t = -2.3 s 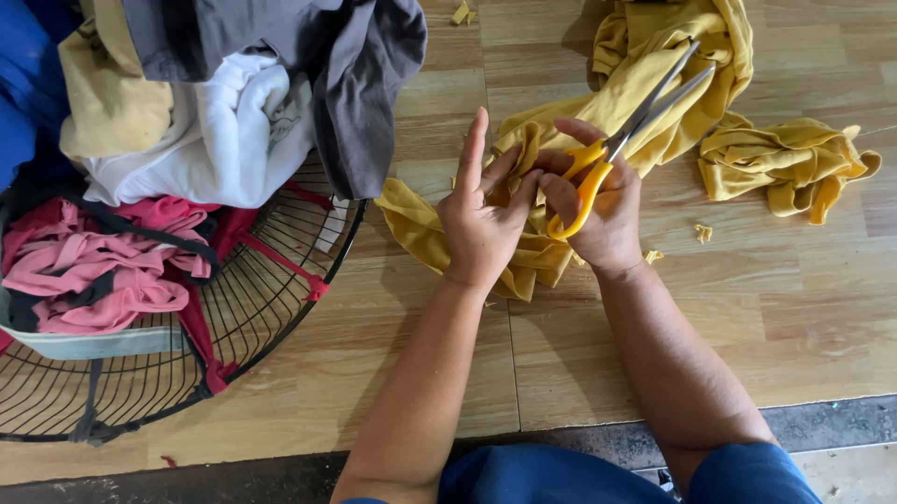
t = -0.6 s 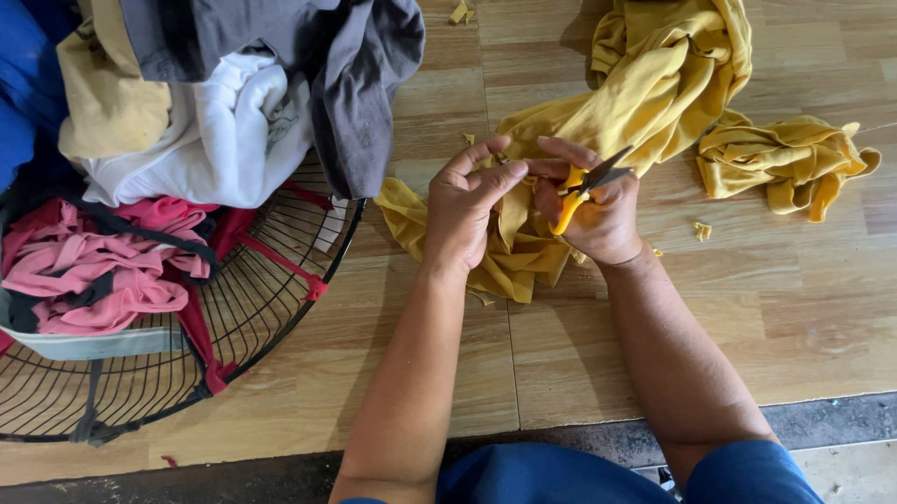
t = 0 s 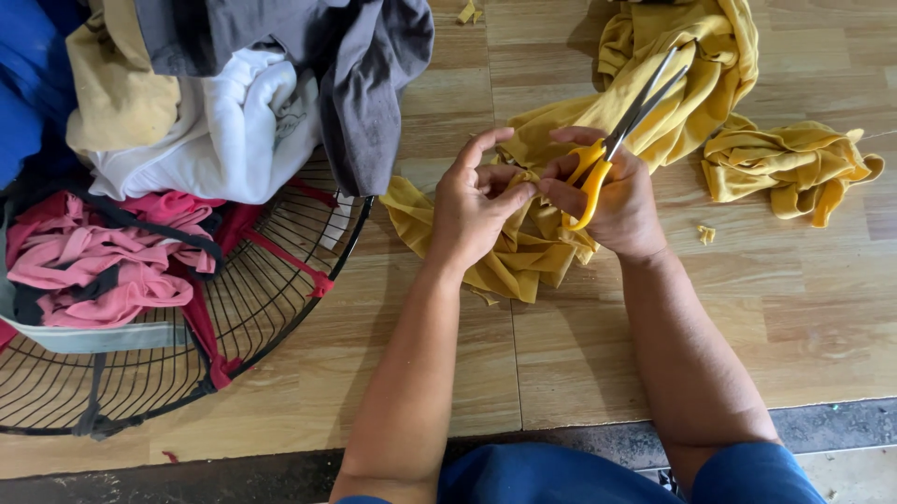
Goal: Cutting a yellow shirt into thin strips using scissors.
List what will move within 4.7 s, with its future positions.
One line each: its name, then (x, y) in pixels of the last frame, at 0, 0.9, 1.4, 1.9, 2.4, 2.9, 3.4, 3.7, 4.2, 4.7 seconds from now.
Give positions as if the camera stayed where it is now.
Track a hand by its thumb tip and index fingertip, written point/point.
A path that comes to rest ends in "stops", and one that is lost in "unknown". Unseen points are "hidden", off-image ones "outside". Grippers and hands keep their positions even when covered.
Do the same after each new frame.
yellow-handled scissors: (611, 146) (625, 145) (593, 156) (576, 210) (583, 211) (582, 212) (585, 211) (582, 211) (581, 211) (618, 154)
yellow shirt: (659, 87) (659, 90) (666, 94) (666, 101) (668, 103) (668, 107) (669, 102) stops
long yellow fabric strip: (505, 245) (499, 148) (479, 142) (485, 130) (481, 127) (480, 134) (482, 141) (482, 144) (480, 143) (465, 142)
left hand: (533, 195)/(510, 132) (554, 171)/(526, 153) (519, 170)/(496, 153) (532, 176)/(515, 139) (536, 175)/(517, 138) (545, 192)/(495, 107) (548, 197)/(505, 113) (548, 199)/(505, 114) (546, 199)/(504, 113) (524, 167)/(470, 109)
right hand: (535, 189)/(553, 137) (553, 166)/(573, 146) (540, 188)/(541, 161) (566, 264)/(546, 208) (580, 258)/(559, 211) (569, 262)/(563, 214) (585, 262)/(568, 208) (582, 268)/(564, 196) (579, 260)/(565, 200) (576, 198)/(583, 165)

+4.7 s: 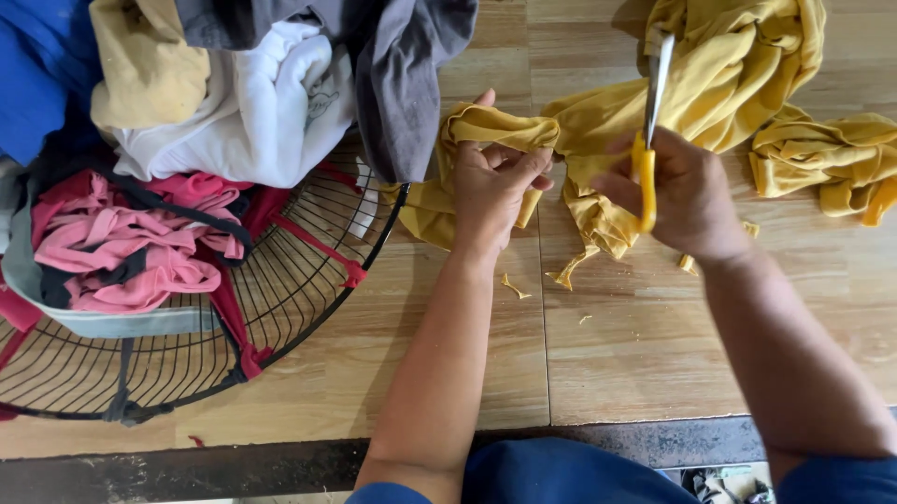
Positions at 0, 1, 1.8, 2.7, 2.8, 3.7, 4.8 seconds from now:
yellow-handled scissors: (648, 143) (643, 127) (625, 133) (878, 170) (874, 167) (623, 237) (807, 133)
yellow shirt: (708, 77) (708, 77) (708, 77) (708, 77) (708, 77) (708, 77) (682, 90)
long yellow fabric strip: (484, 129) (481, 139) (478, 145) (616, 144) (611, 158) (560, 217) (800, 153)
left hand: (546, 155)/(489, 93) (529, 143)/(533, 144) (531, 152)/(535, 152) (500, 138)/(502, 119) (567, 160)/(574, 150) (593, 210)/(593, 191) (568, 192)/(562, 182)
right hand: (600, 188)/(609, 154) (574, 157)/(593, 126) (557, 162)/(577, 139) (831, 144)/(839, 144) (814, 144)/(834, 147) (564, 264)/(583, 174) (788, 149)/(836, 112)

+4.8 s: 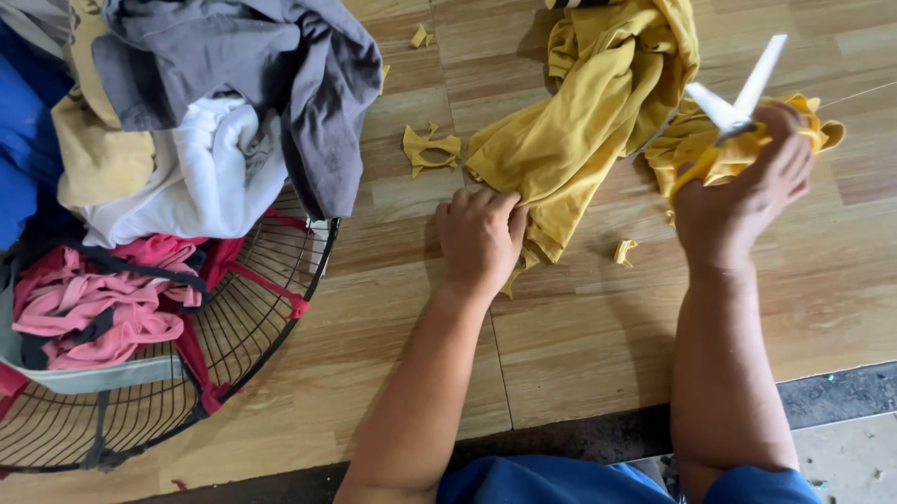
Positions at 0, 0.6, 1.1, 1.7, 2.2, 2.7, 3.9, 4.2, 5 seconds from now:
yellow-handled scissors: (732, 132) (739, 129) (656, 140) (695, 1) (818, 42) (824, 45) (572, 155) (565, 109) (513, 150)
yellow shirt: (600, 105) (541, 87) (550, 93) (549, 74) (604, 79) (592, 103) (646, 84) (645, 74) (631, 88)
left hand: (520, 207)/(513, 198) (406, 154)/(394, 143) (501, 168)/(484, 160) (386, 159)/(402, 154) (371, 158)/(401, 135) (392, 158)/(426, 133) (479, 166)/(476, 195) (446, 158)/(458, 184) (492, 170)/(497, 176)
right hand: (720, 148)/(750, 110) (687, 146)/(751, 116) (606, 171)/(666, 125) outside (778, 24)/(778, 2) (794, 14)/(789, 6) (534, 174)/(542, 129) (544, 133)/(549, 97) (500, 191)/(501, 130)

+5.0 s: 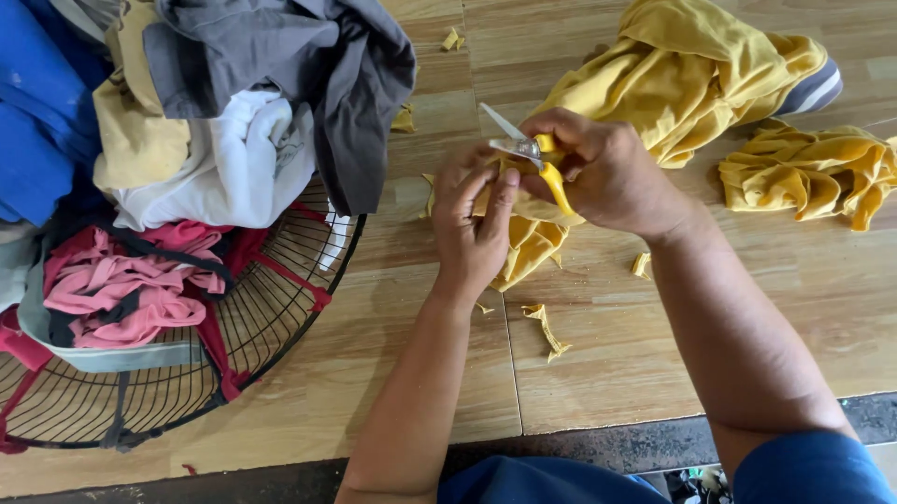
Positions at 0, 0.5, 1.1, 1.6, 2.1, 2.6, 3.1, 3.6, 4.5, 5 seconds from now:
yellow-handled scissors: (535, 151) (579, 132) (562, 89) (687, 37) (625, 261) (599, 272) (637, 254) (571, 293) (639, 190) (739, 181)
yellow shirt: (659, 91) (658, 87) (678, 80) (582, 123) (630, 115) (624, 127) (638, 113) (618, 115) (611, 118) (606, 119)
left hand: (516, 169)/(520, 175) (536, 191)/(520, 168) (548, 198)/(517, 178) (547, 187)/(527, 167) (465, 84)/(464, 61) (465, 71)/(468, 50) (497, 144)/(485, 175) (490, 171)/(477, 165) (513, 225)/(464, 161) (472, 202)/(437, 171)
right hand: (521, 191)/(524, 131) (546, 177)/(547, 124) (530, 142)/(528, 94) (606, 74)/(626, 18) (611, 305)/(580, 272) (570, 301)/(563, 266) (585, 267)/(589, 230) (567, 309)/(549, 260) (627, 199)/(637, 164) (667, 190)/(710, 149)

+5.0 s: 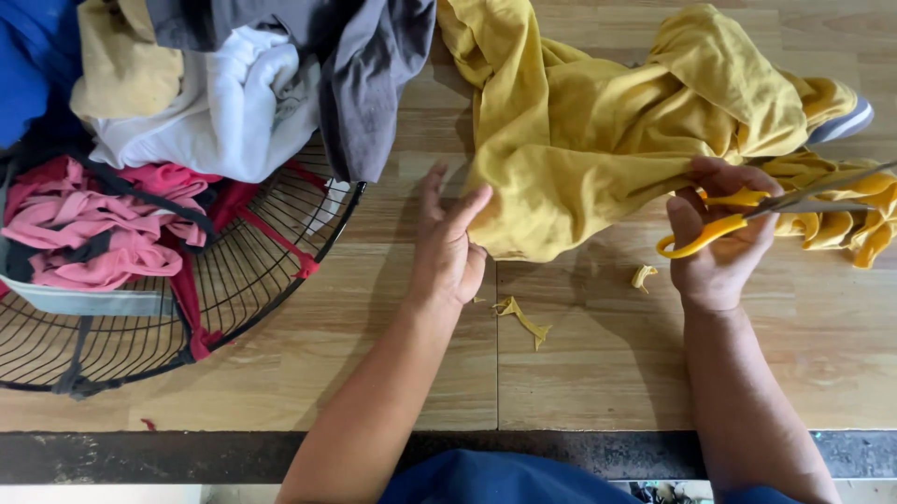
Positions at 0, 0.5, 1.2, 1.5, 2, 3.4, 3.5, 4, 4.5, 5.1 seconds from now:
yellow-handled scissors: (754, 211) (771, 215) (767, 180) (737, 191) (568, 289) (537, 286) (537, 286) (540, 284) (544, 285) (557, 302)
yellow shirt: (631, 129) (620, 128) (646, 120) (640, 124) (635, 136) (620, 127) stops
left hand: (482, 197)/(444, 158) (542, 270)/(549, 248) (490, 240)/(526, 195) (494, 240)/(509, 167) (519, 226)/(483, 157) (511, 229)/(470, 157) (511, 230)/(468, 161) (522, 239)/(478, 165) (526, 244)/(482, 168) (489, 190)/(479, 194)
right hand: (679, 210)/(731, 175) (696, 206)/(748, 172) (694, 196)/(734, 166) (679, 199)/(719, 170) (553, 320)/(545, 291) (514, 311)/(530, 325) (511, 309)/(529, 325) (515, 305)/(533, 318) (516, 305)/(539, 321) (539, 326)/(556, 345)

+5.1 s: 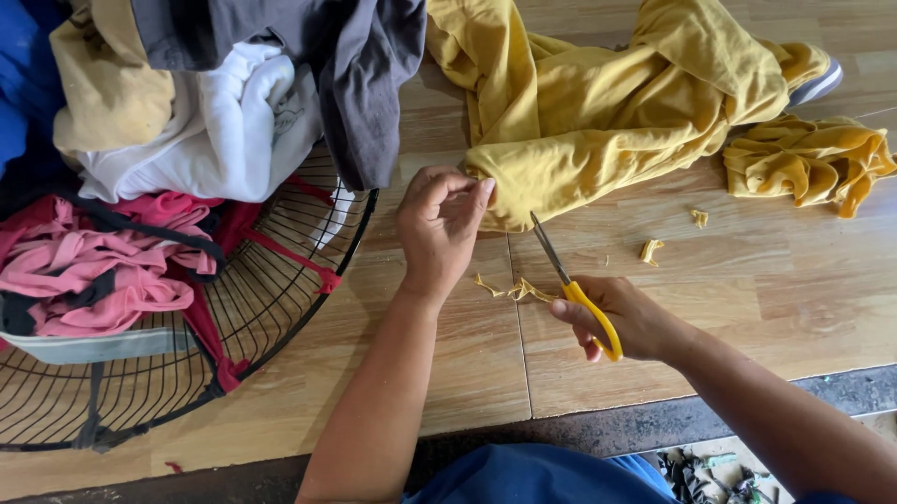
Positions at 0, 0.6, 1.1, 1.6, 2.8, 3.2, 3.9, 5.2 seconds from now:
yellow-handled scissors: (568, 284) (627, 109) (687, 40) (583, 135) (592, 255) (595, 279) (580, 273) (579, 277)
yellow shirt: (617, 106) (599, 109) (594, 100) (610, 92) (617, 109) (606, 107) (612, 107) (614, 110)
left hand: (493, 181)/(482, 187) (452, 178)/(456, 196) (527, 220)/(536, 213) (487, 187)/(541, 176) (539, 220)/(521, 196) (510, 193)/(507, 179) (538, 230)/(529, 194) (544, 242)/(535, 209)
right hand: (554, 310)/(571, 326) (591, 133)/(638, 89) outside/(679, 10) (588, 162)/(590, 108) (581, 290)/(588, 290) (591, 324)/(598, 318) (567, 310)/(575, 303) (559, 308)/(572, 307)

